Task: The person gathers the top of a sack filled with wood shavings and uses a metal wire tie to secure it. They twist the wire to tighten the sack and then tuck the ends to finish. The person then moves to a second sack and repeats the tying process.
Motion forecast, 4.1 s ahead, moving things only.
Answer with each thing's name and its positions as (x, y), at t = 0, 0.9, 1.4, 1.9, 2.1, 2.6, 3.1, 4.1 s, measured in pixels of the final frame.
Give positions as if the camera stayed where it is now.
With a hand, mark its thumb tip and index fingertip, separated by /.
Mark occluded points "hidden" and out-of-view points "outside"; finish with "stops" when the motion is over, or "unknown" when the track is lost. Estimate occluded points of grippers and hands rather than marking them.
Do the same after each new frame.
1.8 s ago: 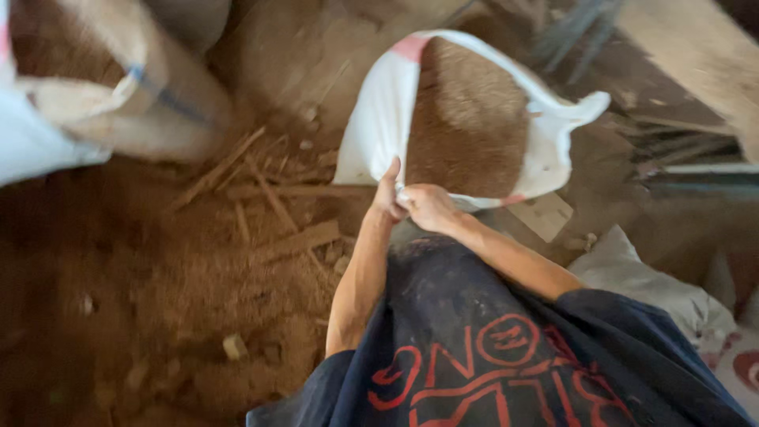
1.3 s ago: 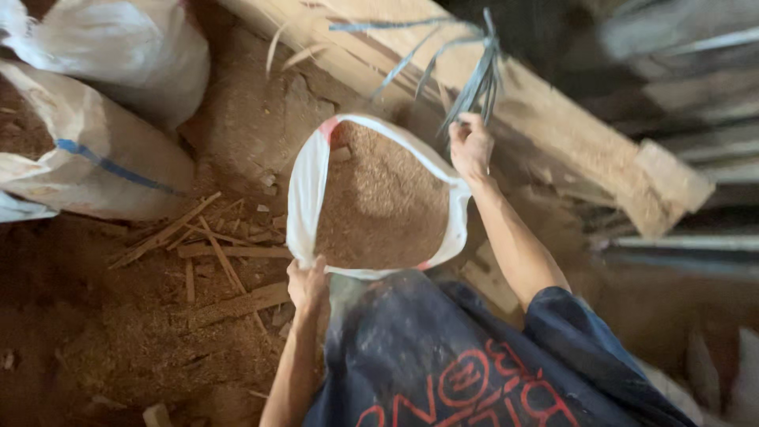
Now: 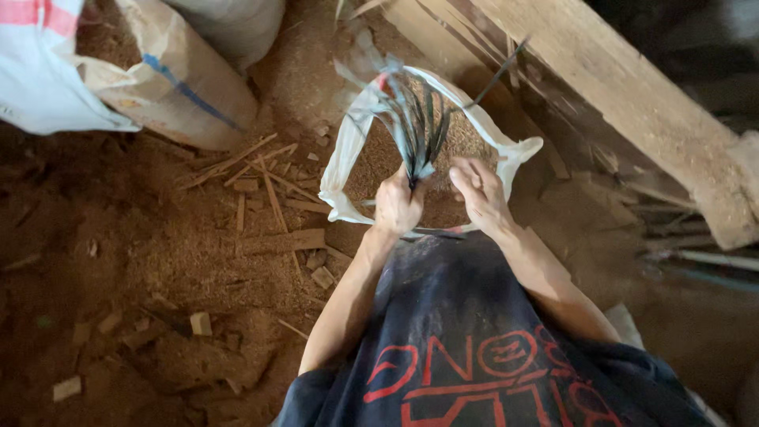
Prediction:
white open sack of wood shavings: (421, 154) (421, 154) (421, 154) (421, 154) (421, 154) (421, 154) (406, 155) (396, 161)
bundle of grey tie strips: (413, 148) (385, 156) (411, 86) outside (593, 35) (581, 46) (536, 85) (536, 85)
single grey tie strip: hidden (492, 150) hidden hidden hidden hidden (470, 156) (323, 180)
left hand: (425, 178)/(421, 158) (393, 179)/(392, 181) (438, 142)/(429, 128) (525, 109)/(516, 49) (459, 164)/(443, 145) (407, 230)/(395, 229) (340, 188)/(306, 187) (337, 181)/(359, 199)
right hand: (456, 172)/(452, 161) (538, 123)/(532, 130) (508, 136)/(487, 138) outside outside/(613, 13) (620, 2)/(625, 33) (488, 169)/(484, 164) (337, 213)/(327, 205)

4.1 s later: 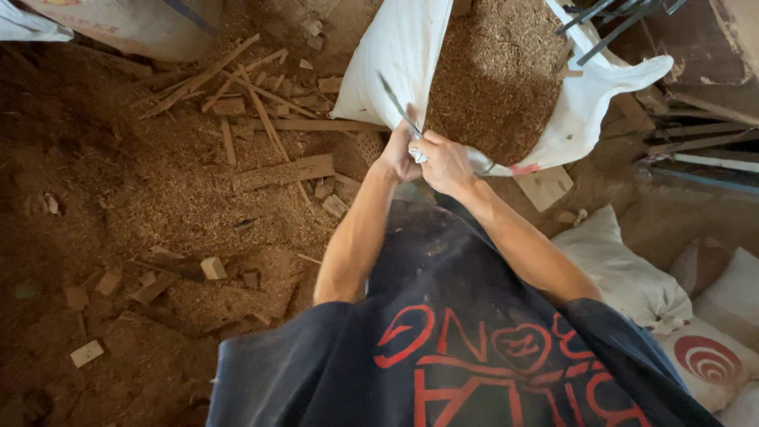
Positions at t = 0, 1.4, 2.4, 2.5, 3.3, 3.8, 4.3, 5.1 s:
white open sack of wood shavings: (480, 83) (484, 98) (475, 111) (476, 105) (484, 97) (492, 91) stops
single grey tie strip: (406, 116) hidden (428, 132) (429, 133) (435, 131) (431, 127) (443, 132) (431, 122)
left hand: (413, 114)/(442, 137) (408, 128)/(416, 105) (420, 126)/(425, 136) (420, 128)/(421, 138) (427, 126)/(422, 118) (431, 128)/(428, 119) (444, 136)/(438, 120) (413, 106)/(402, 107)
right hand: (427, 159)/(413, 149) (447, 112)/(439, 104) (431, 140)/(437, 138) (436, 137)/(439, 139) (445, 120)/(448, 118) (439, 125)/(435, 129) (446, 124)/(445, 131) (454, 138)/(451, 139)

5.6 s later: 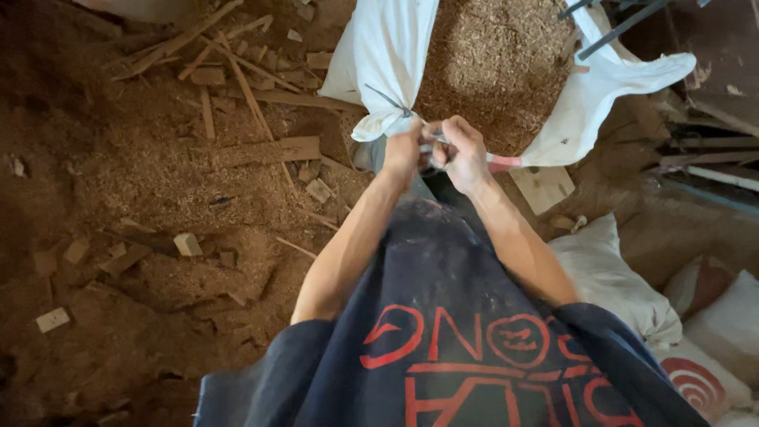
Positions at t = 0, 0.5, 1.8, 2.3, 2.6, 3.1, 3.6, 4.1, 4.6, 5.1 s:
white open sack of wood shavings: (477, 74) (472, 74) (470, 75) (476, 84) (482, 79) (474, 91) (479, 88) (474, 89) (470, 86) (474, 79)
single grey tie strip: (417, 125) (421, 130) (430, 133) (394, 114) (402, 117) (425, 130) (413, 118) (413, 113) (414, 117) (419, 134)
left hand: (418, 121)/(427, 133) (413, 102)/(418, 104) (411, 123)/(416, 121) (412, 149)/(413, 149) (382, 153)/(385, 154) (417, 127)/(427, 128) (407, 115)/(408, 107) (410, 113)/(410, 101) (414, 119)/(406, 113) (326, 55)/(328, 65)
right hand: (449, 124)/(444, 133) (436, 139)/(440, 151) (459, 123)/(479, 121) (391, 119)/(399, 100) (393, 120)/(397, 114) (406, 138)/(412, 134) (421, 112)/(423, 117) (412, 123)/(409, 121) (415, 124)/(414, 120) (434, 157)/(435, 163)

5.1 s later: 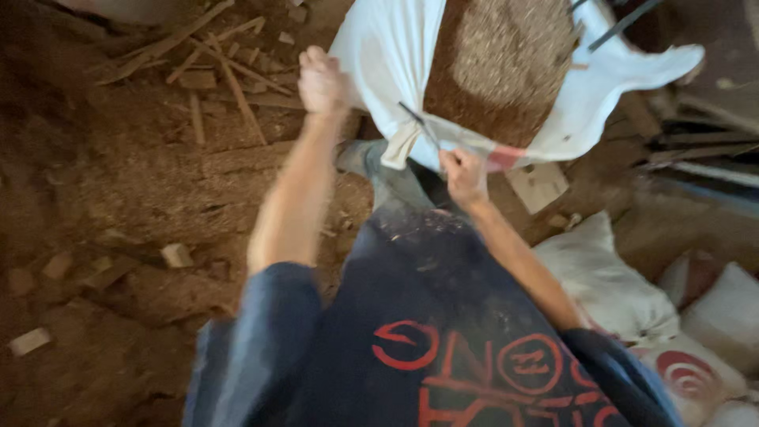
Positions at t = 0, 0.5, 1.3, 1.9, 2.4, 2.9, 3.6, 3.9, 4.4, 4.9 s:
white open sack of wood shavings: (480, 71) (487, 78) (500, 70) (496, 79) (490, 67) (533, 66) (454, 78) (442, 78) (450, 85) (449, 82)
single grey tie strip: (425, 128) (421, 120) (421, 123) (419, 141) (493, 131) (534, 172) (577, 195) (521, 185) (490, 170) (491, 169)
left hand: (327, 48)/(328, 59) (419, 115)/(430, 125) (418, 102)/(417, 104) (407, 111)/(411, 115) (427, 93)/(431, 99) (470, 112)/(466, 130) (451, 152)/(456, 129) (453, 124)/(431, 128) (450, 174)/(423, 171) (444, 174)/(415, 176)
right hand: (441, 152)/(442, 158) (451, 139)/(446, 148) (442, 145)/(443, 168) (441, 161)/(440, 177) (612, 138)/(630, 147) (453, 132)/(470, 107) (556, 202)/(543, 199) (514, 192)/(503, 193) (479, 178)/(470, 182) (473, 183)/(465, 185)

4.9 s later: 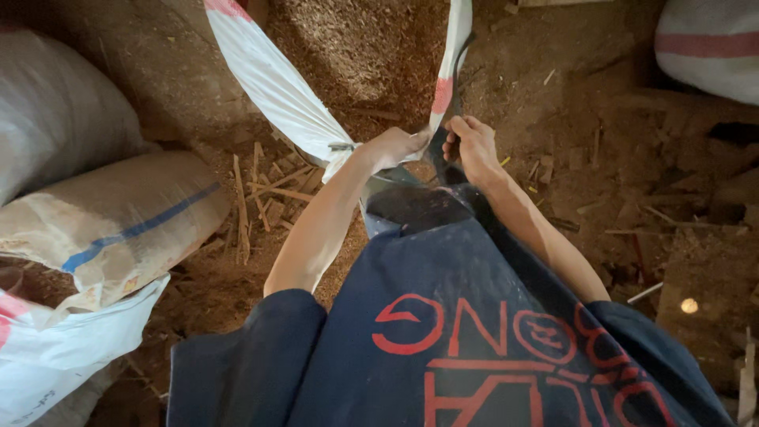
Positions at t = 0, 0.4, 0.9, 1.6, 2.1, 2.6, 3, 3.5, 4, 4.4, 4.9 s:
single grey tie strip: (458, 89) (452, 79) (422, 91) (349, 150) (345, 149) (394, 132) (398, 132) (400, 135) (400, 133) (400, 128) (404, 137)
left hand: (429, 134)/(414, 156) (439, 147)/(429, 156) (400, 101)/(404, 109) (401, 136)/(397, 135) (405, 155)/(404, 150) (396, 134)/(388, 122) (401, 134)/(386, 117) (398, 133)/(389, 126) (385, 123)/(376, 123) (398, 133)/(392, 121) (408, 142)/(402, 127)
right hand: (455, 118)/(451, 127) (445, 122)/(441, 130) (421, 130)/(423, 134) (410, 105)/(391, 123) (407, 115)/(399, 138) (420, 127)/(415, 132) (412, 123)/(406, 125) (417, 126)/(409, 134) (417, 124)/(413, 133) (413, 125)/(407, 130) (417, 130)/(407, 136)

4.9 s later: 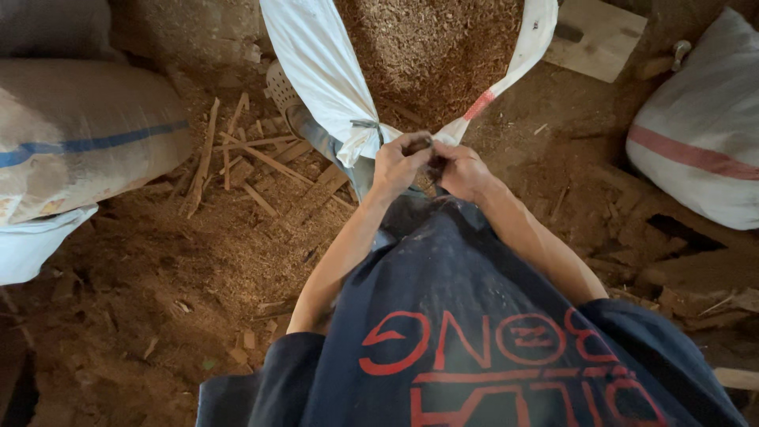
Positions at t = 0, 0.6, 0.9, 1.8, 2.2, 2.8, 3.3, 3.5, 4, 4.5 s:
white open sack of wood shavings: (409, 65) (412, 56) (408, 55) (394, 12) outside outside outside outside outside outside
single grey tie strip: (425, 144) (427, 134) (425, 138) (417, 49) outside outside (369, 11) (359, 19) (356, 31) outside
left hand: (429, 150)/(425, 132) (421, 136)/(418, 123) (416, 134)/(400, 122) (376, 118)/(340, 98) (334, 115)/(324, 109) (321, 49)/(326, 56) (331, 54)/(333, 68) (334, 57)/(336, 74) (324, 61)/(334, 87) (346, 78)/(335, 81)
right hand: (439, 140)/(426, 143) (432, 140)/(429, 141) (433, 139)/(427, 143) (417, 77)/(413, 87) (355, 20)/(351, 30) (398, 6)/(392, 18) (373, 41)/(369, 51) (366, 49)/(362, 62) (359, 53)/(357, 60) (395, 25)/(395, 35)

